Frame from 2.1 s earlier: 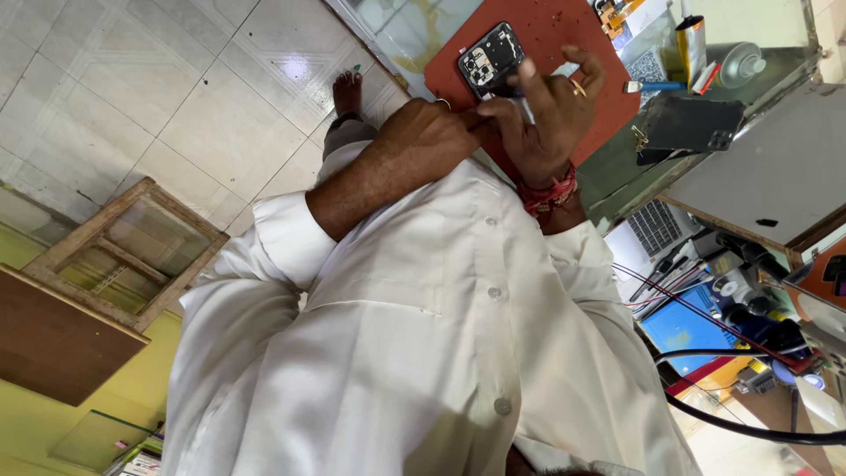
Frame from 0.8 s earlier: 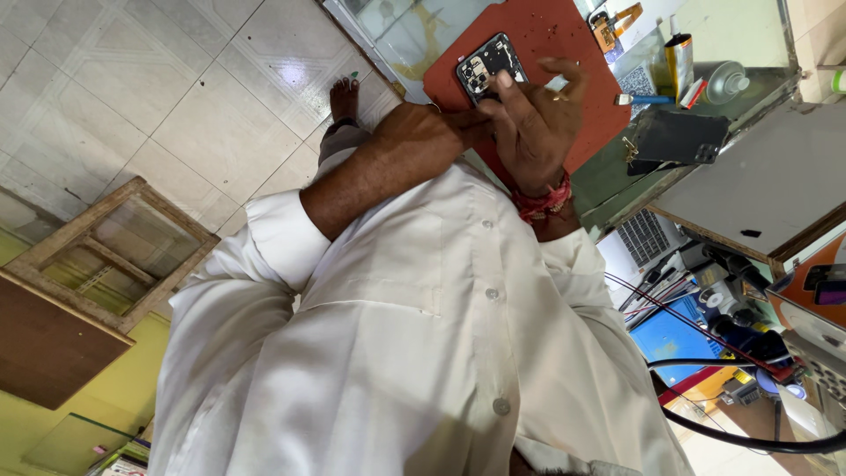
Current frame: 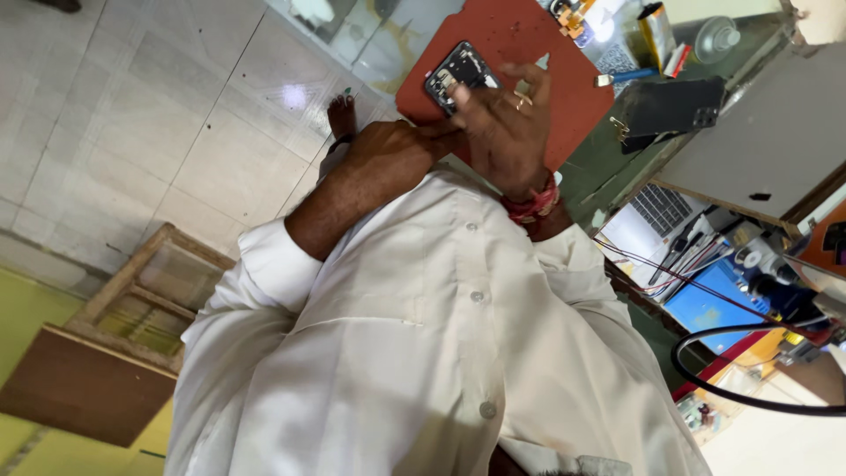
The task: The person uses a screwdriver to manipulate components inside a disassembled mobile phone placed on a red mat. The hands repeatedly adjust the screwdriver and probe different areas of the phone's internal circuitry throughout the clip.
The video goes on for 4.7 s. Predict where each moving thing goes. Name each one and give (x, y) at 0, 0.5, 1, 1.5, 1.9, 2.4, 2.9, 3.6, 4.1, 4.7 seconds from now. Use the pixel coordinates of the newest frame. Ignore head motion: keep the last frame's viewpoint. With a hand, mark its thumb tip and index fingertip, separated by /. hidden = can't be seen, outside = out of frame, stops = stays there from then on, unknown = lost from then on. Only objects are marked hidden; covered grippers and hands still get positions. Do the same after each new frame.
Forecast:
dark blue precision screwdriver: hidden (550, 78) (559, 56) (556, 69) (487, 107) (478, 112) (481, 110) hidden hidden hidden
left hand: (436, 155)/(461, 140) (432, 151)/(471, 136) (428, 151)/(475, 133) (410, 155)/(420, 129) (400, 148)/(417, 133) (401, 151)/(417, 133) (403, 152)/(419, 133) (427, 170)/(438, 156) (433, 157)/(452, 143) (432, 154)/(446, 146)
right hand: (463, 108)/(457, 84) (531, 76)/(593, 40) (538, 54)/(606, 21) (537, 59)/(614, 27) (466, 100)/(511, 61) (460, 104)/(500, 67) (463, 108)/(498, 79) (427, 119)/(447, 79) (431, 113)/(449, 72) (429, 116)/(446, 85)

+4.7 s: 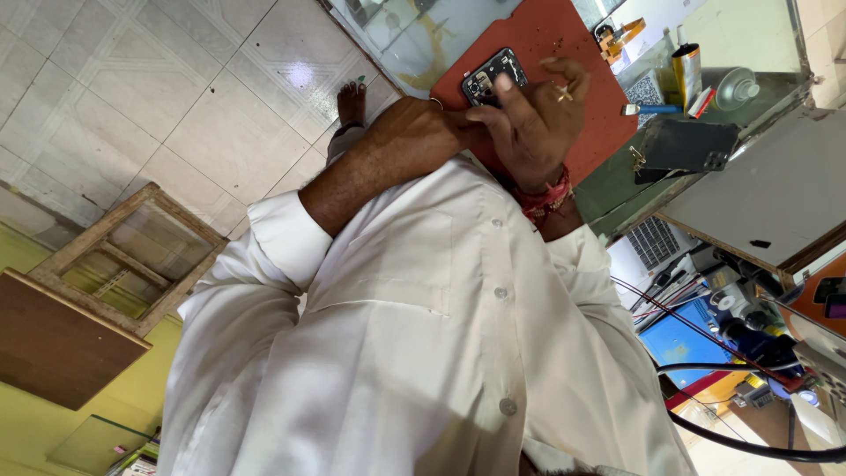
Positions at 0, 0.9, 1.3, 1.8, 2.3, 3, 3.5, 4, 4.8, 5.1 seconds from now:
dark blue precision screwdriver: hidden hidden (516, 77) (549, 66) (578, 57) (582, 65) (532, 91) stops
left hand: (460, 146)/(475, 139) (459, 146)/(480, 139) (461, 149)/(477, 135) (461, 145)/(471, 135) (455, 135)/(474, 116) (435, 124)/(445, 115) (438, 133)/(451, 116) (437, 135)/(449, 118) (441, 135)/(447, 119) (445, 134)/(439, 127)
right hand: (471, 106)/(501, 76) (473, 110)/(497, 78) (493, 104)/(495, 71) (471, 103)/(487, 73) (554, 44)/(631, 6) (560, 50)/(649, 17) (501, 78)/(580, 35) (495, 74)/(575, 25) stops

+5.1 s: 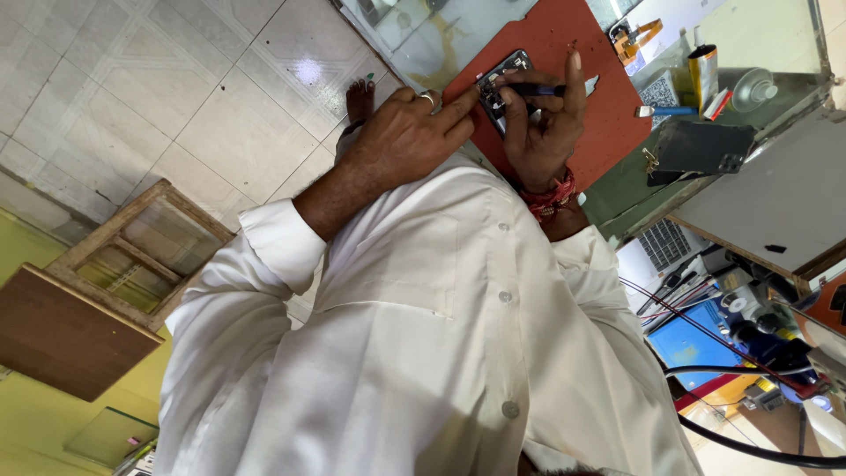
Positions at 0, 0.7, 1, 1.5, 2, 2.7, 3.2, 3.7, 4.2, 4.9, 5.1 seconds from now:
left hand: (452, 135)/(446, 128) (452, 133)/(447, 124) (452, 140)/(451, 127) (460, 139)/(468, 125) (455, 141)/(456, 132) (458, 138)/(468, 122) (451, 131)/(454, 118) stops
right hand: (508, 78)/(582, 31) (507, 73)/(581, 25) (502, 79)/(565, 36) (504, 93)/(551, 59) (503, 86)/(563, 49) (503, 83)/(562, 42) (508, 83)/(565, 43) (505, 82)/(562, 43) (509, 76)/(570, 31) (512, 84)/(567, 44) (512, 86)/(569, 49)

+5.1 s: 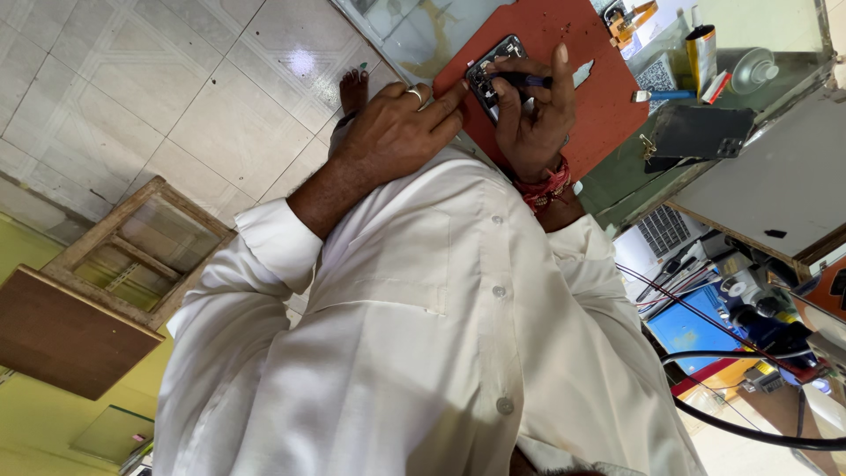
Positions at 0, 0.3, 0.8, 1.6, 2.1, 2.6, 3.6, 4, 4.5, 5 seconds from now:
dark blue precision screwdriver: (525, 81) (522, 81) (519, 80) (516, 81) (499, 82) hidden hidden hidden hidden hidden
left hand: (445, 128)/(444, 118) (446, 129)/(441, 121) (442, 129)/(440, 121) (441, 129)/(437, 123) (453, 141)/(464, 123) (460, 136)/(479, 125) (463, 127)/(462, 120) (464, 125)/(461, 118) (460, 132)/(465, 122) (464, 125)/(473, 111)
right hand: (504, 77)/(562, 38) (501, 76)/(560, 36) (498, 75)/(557, 33) (494, 76)/(550, 39) (500, 80)/(526, 42) (470, 90)/(497, 58) (460, 87)/(489, 44) (461, 84)/(488, 44) (502, 68)/(513, 24) (479, 69)/(502, 33)

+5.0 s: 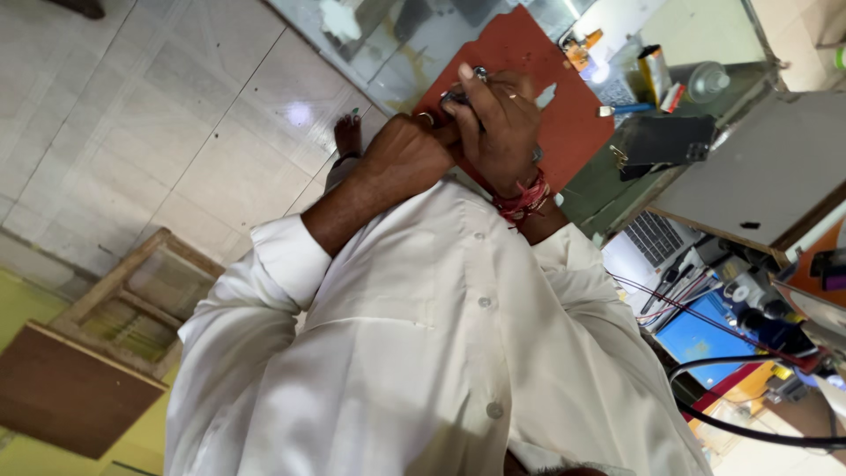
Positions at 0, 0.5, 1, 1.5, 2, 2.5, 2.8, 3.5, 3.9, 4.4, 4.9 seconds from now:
dark blue precision screwdriver: hidden (570, 73) (547, 56) (551, 57) (568, 77) (558, 91) (534, 75) (523, 72) (520, 70) hidden hidden
disassembled phone with exposed circuitry: (490, 124) (483, 125) (480, 122) (480, 121) (481, 115) (485, 109) (479, 108) (476, 108) (474, 109) (472, 113) (469, 117)
left hand: (446, 150)/(453, 137) (462, 164)/(477, 125) (466, 163)/(480, 129) (463, 166)/(481, 129) (455, 158)/(461, 125) (462, 139)/(469, 90) (461, 141)/(463, 92) (463, 146)/(459, 95) (463, 147)/(459, 96) (465, 149)/(463, 100) (452, 150)/(454, 109)
right hand: (452, 98)/(464, 65) (547, 66)/(623, 35) (526, 57)/(587, 25) (532, 56)/(596, 23) (544, 73)/(612, 52) (539, 90)/(606, 66) (515, 73)/(575, 46) (505, 70)/(559, 40) (502, 68)/(557, 37) (471, 64)/(505, 27) (484, 66)/(511, 32)

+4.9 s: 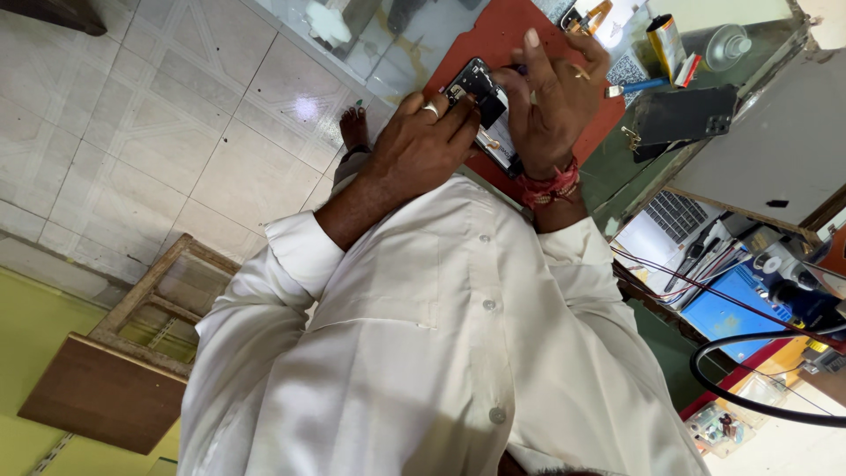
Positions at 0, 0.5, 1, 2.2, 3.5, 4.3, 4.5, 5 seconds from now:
dark blue precision screwdriver: hidden hidden (516, 62) (532, 49) (624, 65) (581, 37) (582, 33) (608, 62)
disassembled phone with exposed circuitry: (488, 118) (491, 123) (490, 121) (495, 117) (504, 112) stops
left hand: (472, 151)/(472, 109) (461, 159)/(465, 120) (433, 236)/(484, 193) (491, 153)/(506, 133) (499, 151)/(518, 122) (499, 160)/(526, 129) (497, 165)/(525, 127) (507, 154)/(527, 130)
right hand: (501, 65)/(529, 31) (513, 63)/(526, 22) (507, 57)/(528, 16) (509, 59)/(551, 4) (593, 61)/(681, 40) (561, 38)/(619, 6) (561, 36)/(621, 4) (586, 62)/(659, 33)

